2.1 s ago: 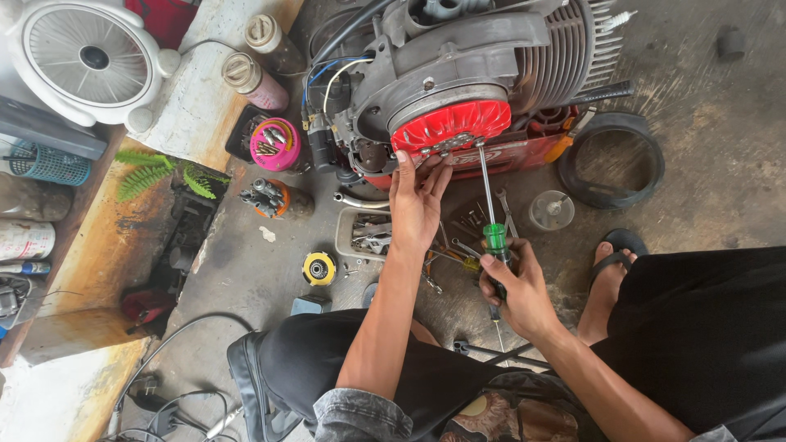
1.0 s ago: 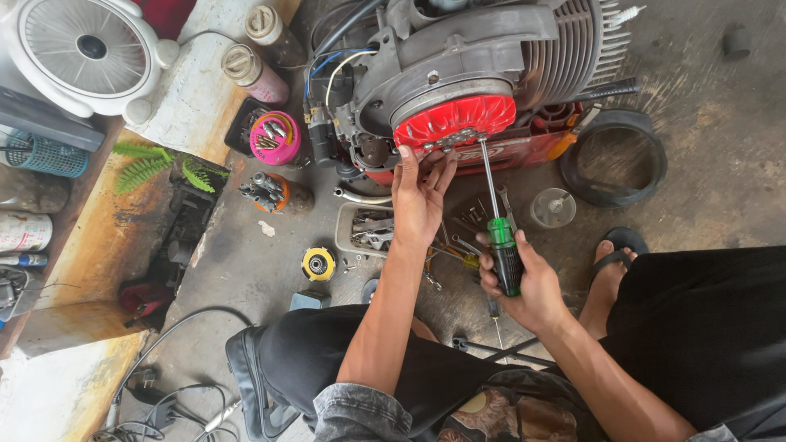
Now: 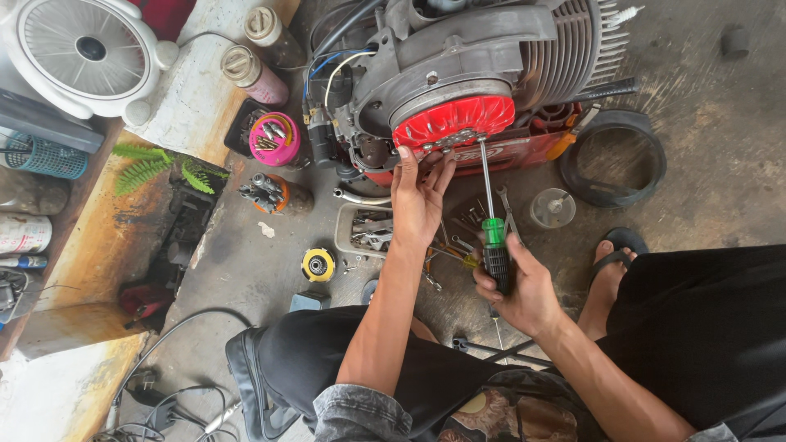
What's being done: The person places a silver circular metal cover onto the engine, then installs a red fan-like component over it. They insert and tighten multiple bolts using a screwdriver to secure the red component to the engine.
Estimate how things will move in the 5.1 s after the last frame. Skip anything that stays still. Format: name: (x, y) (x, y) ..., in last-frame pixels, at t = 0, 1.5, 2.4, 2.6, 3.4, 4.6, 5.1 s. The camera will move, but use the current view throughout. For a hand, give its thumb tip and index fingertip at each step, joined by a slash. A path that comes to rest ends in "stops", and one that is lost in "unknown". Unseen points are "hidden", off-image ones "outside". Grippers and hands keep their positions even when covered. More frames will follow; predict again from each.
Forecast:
green and black handled screwdriver: (493, 225) (495, 223) (492, 222) (494, 223) (497, 224) (463, 228) (462, 227)
left hand: (400, 149)/(417, 157) (401, 148)/(417, 155) (400, 149)/(416, 155) (400, 149)/(416, 155) (401, 148)/(417, 154) (447, 177)/(462, 179) (462, 191)/(461, 182)
right hand: (513, 232)/(477, 237) (515, 233)/(476, 241) (507, 239)/(482, 234) (514, 233)/(479, 238) (514, 231)/(485, 232) (481, 235)/(455, 244) (473, 247)/(461, 248)

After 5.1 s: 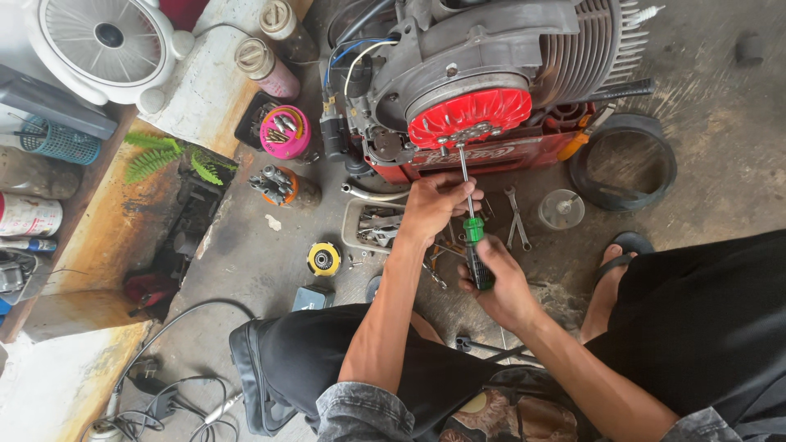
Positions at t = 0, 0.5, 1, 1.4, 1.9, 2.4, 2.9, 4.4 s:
left hand: (475, 186)/(474, 177) (474, 184)/(476, 182) (480, 182)/(471, 180) (474, 177)/(476, 172) (477, 175)/(477, 171) (465, 163)/(470, 162) (415, 118)/(436, 135) (414, 122)/(430, 134)
right hand: (484, 242)/(471, 243) (490, 239)/(462, 246) (486, 244)/(475, 248) (494, 243)/(460, 247) (484, 237)/(468, 245) (477, 232)/(455, 243) (483, 217)/(455, 247) (473, 222)/(463, 232)

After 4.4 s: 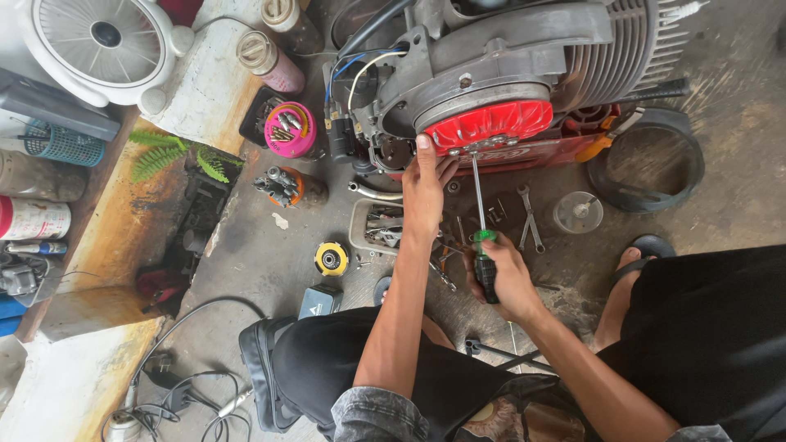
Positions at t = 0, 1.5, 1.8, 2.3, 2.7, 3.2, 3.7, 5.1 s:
green and black handled screwdriver: (484, 232) (479, 231) (482, 230) (481, 231) (485, 234) (507, 240) (509, 241) (513, 242)
right hand: (486, 237)/(475, 245) (475, 230)/(463, 256) (483, 225)/(467, 256) (485, 219)/(469, 254) (491, 223)/(468, 252) (514, 245)/(491, 244) (502, 249)/(498, 239) (526, 244)/(487, 247)

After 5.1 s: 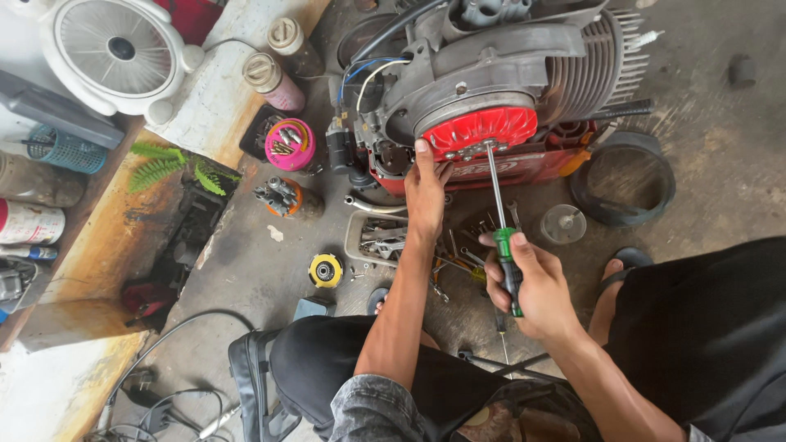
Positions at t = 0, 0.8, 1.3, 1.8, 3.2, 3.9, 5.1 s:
green and black handled screwdriver: (505, 233) (509, 233) (507, 234) (505, 232) (501, 234) (503, 232) (470, 237)
left hand: (419, 140)/(431, 154) (420, 138)/(433, 152) (420, 137)/(434, 149) (419, 138)/(432, 150) (420, 138)/(436, 151) (418, 142)/(437, 154) (457, 179)/(463, 173)
right hand: (517, 233)/(480, 239) (525, 231)/(480, 234) (524, 235)/(485, 238) (518, 233)/(487, 238) (510, 235)/(481, 248) (523, 222)/(488, 255) (479, 242)/(457, 259)

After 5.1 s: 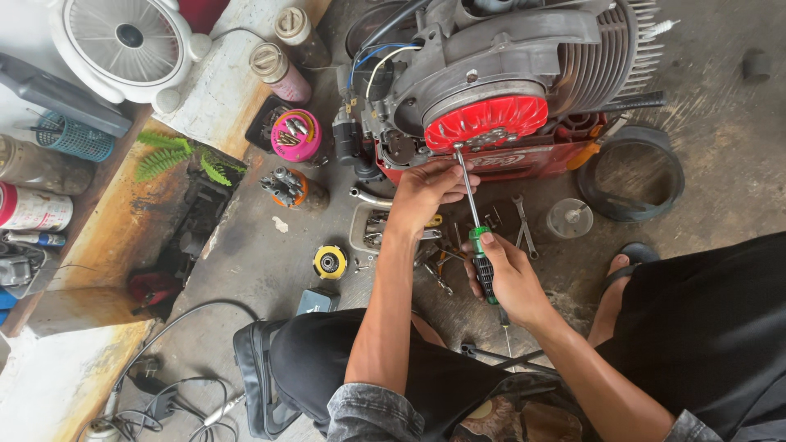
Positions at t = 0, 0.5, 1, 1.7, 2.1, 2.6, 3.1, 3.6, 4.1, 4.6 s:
left hand: (466, 170)/(472, 164) (466, 165)/(470, 162) (469, 167)/(468, 167) (428, 124)/(444, 144) stops
right hand: (487, 233)/(464, 250) (480, 236)/(474, 241) (485, 233)/(457, 243) (489, 231)/(459, 249) (486, 228)/(456, 244) (473, 224)/(449, 244) (478, 216)/(455, 249) (473, 226)/(452, 244) (470, 215)/(451, 247) (475, 214)/(456, 249)

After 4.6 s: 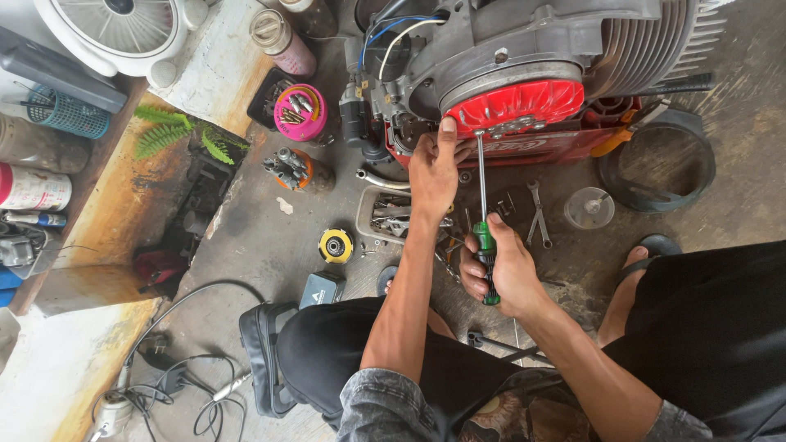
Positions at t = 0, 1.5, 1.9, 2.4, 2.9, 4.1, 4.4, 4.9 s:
green and black handled screwdriver: (484, 223) (548, 221) (546, 218) (550, 220) (548, 216) stops
left hand: (449, 117)/(460, 139) (547, 162)/(553, 146) (547, 154)/(544, 148) (464, 109)/(472, 134) (458, 107)/(464, 131) stops
right hand: (494, 212)/(471, 249) (555, 218)/(535, 230) (567, 213)/(531, 228) (565, 205)/(528, 231) (559, 215)/(526, 228) (569, 210)/(527, 213) (551, 219)/(542, 211) (557, 207)/(526, 206)

